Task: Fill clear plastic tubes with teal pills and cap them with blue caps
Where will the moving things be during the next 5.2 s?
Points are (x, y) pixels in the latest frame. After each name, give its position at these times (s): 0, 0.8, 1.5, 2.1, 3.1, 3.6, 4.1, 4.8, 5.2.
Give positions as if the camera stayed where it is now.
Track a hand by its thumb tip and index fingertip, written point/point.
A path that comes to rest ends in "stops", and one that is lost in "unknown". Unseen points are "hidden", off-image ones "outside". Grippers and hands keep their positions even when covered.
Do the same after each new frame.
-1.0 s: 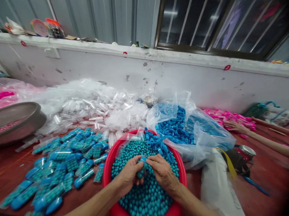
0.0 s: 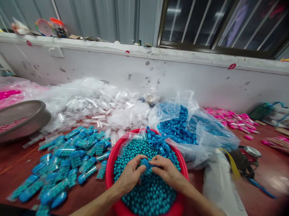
clear plastic tube: (144, 171) (145, 174) (89, 163) stops
blue cap: (146, 164) (145, 163) (95, 160) stops
clear plastic tube: hidden hidden hidden (130, 156) (145, 164) (147, 167) (146, 168) stops
blue cap: hidden hidden hidden (160, 154) (158, 155) (152, 157) (149, 160) (148, 160) (146, 162)
left hand: (147, 166)/(148, 160) (149, 165)/(151, 163) (130, 155)/(128, 148) (130, 151)/(132, 145) (154, 164)/(154, 158) (153, 163)/(149, 161) (149, 162)/(149, 158) (150, 164)/(149, 156) (148, 167)/(149, 159)
right hand: (151, 169)/(147, 168) (138, 187)/(141, 158) (159, 155)/(160, 159) (161, 157)/(158, 151) (157, 161)/(153, 155) (154, 155)/(151, 157) (153, 158)/(147, 160) (152, 162)/(149, 170) (151, 165)/(145, 171)

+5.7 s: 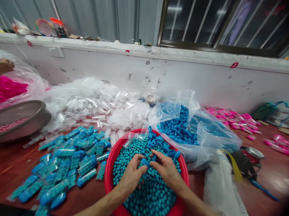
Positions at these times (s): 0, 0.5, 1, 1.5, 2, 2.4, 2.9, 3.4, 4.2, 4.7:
clear plastic tube: (142, 171) (144, 174) (130, 166) (87, 171) stops
blue cap: (144, 163) (145, 165) (135, 160) (116, 163) (95, 167) stops
clear plastic tube: hidden hidden (127, 144) (125, 143) (133, 149) (137, 158) (137, 166) (139, 166) (142, 165) (142, 166)
blue cap: hidden hidden hidden (143, 154) (149, 160) (144, 157) (142, 162) (149, 162) (149, 158) (145, 157)
left hand: (149, 166)/(147, 161) (151, 167)/(151, 165) (135, 160)/(136, 156) (124, 146)/(123, 143) (128, 153)/(133, 151) (141, 155)/(139, 150) (133, 173)/(137, 166) (133, 171)/(138, 164) (147, 167)/(147, 161) (146, 158)/(144, 156)
right hand: (150, 162)/(148, 152) (141, 192)/(143, 152) (149, 173)/(152, 149) (141, 159)/(145, 157) (149, 164)/(149, 161) (144, 161)/(143, 159) (151, 170)/(144, 167) (156, 161)/(152, 164) (152, 160)/(148, 163) (149, 158)/(148, 166)

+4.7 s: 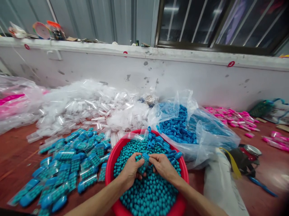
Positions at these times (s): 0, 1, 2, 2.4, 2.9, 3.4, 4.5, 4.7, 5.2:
left hand: (146, 158)/(144, 156) (145, 160)/(145, 155) (147, 158)/(147, 152) (146, 160)/(145, 151) (148, 159)/(146, 150) (148, 162)/(148, 153) (146, 161)/(148, 158) (144, 158)/(145, 156) (148, 160)/(146, 151)
right hand: (149, 158)/(148, 166) (148, 161)/(145, 168) (148, 157)/(143, 154) (149, 156)/(143, 159) (148, 154)/(143, 157) (150, 160)/(146, 168) (149, 163)/(144, 167) (148, 163)/(142, 159) (146, 172)/(144, 152)

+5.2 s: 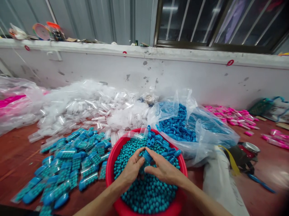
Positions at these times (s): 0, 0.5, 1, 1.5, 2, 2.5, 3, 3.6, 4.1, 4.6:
clear plastic tube: (143, 166) (146, 172) (119, 161) (97, 167) (73, 173) stops
blue cap: (147, 157) (146, 162) (125, 154) (105, 161) (83, 170) stops
clear plastic tube: hidden hidden hidden (130, 134) (134, 138) (143, 160) (138, 165) (143, 165) (142, 164) (140, 163)
blue cap: hidden hidden hidden hidden hidden hidden hidden hidden (155, 153) (147, 157)
left hand: (147, 157)/(146, 149) (147, 166)/(147, 161) (124, 157)/(125, 150) (125, 139)/(129, 129) (128, 147)/(133, 139) (145, 160)/(146, 157) (139, 165)/(140, 165) (147, 167)/(150, 169) (149, 168)/(147, 166) (146, 158)/(145, 159)
right hand: (145, 170)/(143, 150) (144, 186)/(142, 158) (145, 176)/(145, 151) (139, 143)/(134, 136) (145, 143)/(142, 142) (144, 163)/(145, 161) (146, 173)/(143, 173) (152, 173)/(150, 170) (155, 159)/(154, 161) (151, 159)/(144, 156)

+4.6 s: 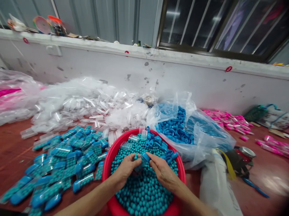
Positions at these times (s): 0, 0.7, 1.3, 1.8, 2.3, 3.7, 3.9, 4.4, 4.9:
clear plastic tube: (139, 164) (140, 167) (139, 167) (139, 170) (141, 166) (65, 179) (65, 179) hidden hidden
blue cap: (146, 158) (144, 158) (142, 159) (142, 163) (143, 158) (75, 177) (75, 177) hidden hidden
clear plastic tube: (126, 145) (126, 145) (126, 145) (126, 145) (126, 145) (123, 145) (128, 149) (136, 157) (145, 160)
blue cap: hidden hidden hidden hidden hidden hidden hidden (149, 137) (155, 139)
left hand: (145, 159)/(144, 160) (146, 162)/(145, 153) (144, 161)/(141, 150) (146, 164)/(145, 158) (146, 162)/(145, 151) (119, 151)/(122, 143) (133, 153)/(131, 153) (138, 164)/(137, 163) (151, 160)/(152, 159)
right hand: (150, 161)/(143, 157) (148, 158)/(142, 161) (147, 159)/(142, 166) (147, 165)/(143, 172) (147, 161)/(144, 149) (129, 147)/(125, 145) (132, 153)/(131, 153) (150, 145)/(145, 140) (153, 142)/(152, 139)

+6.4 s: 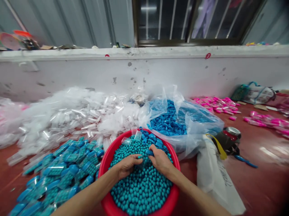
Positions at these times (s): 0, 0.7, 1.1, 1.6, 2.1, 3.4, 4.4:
clear plastic tube: (140, 161) (131, 166) (133, 167) (131, 170) (137, 168) hidden hidden
blue cap: (150, 152) (141, 160) (136, 158) (132, 161) (138, 159) hidden hidden
clear plastic tube: (126, 141) (126, 141) (126, 141) (126, 141) (126, 141) (126, 142) (144, 162)
left hand: (146, 162)/(145, 161) (135, 161)/(136, 162) (136, 163)/(138, 154) (134, 162)/(137, 155) (135, 167)/(137, 156) (122, 139)/(120, 142) (145, 169)/(147, 169)
right hand: (150, 155)/(148, 152) (142, 159)/(140, 162) (135, 155)/(139, 157) (135, 158)/(138, 161) (138, 174)/(138, 155) (140, 168)/(137, 162) (153, 157)/(149, 158)

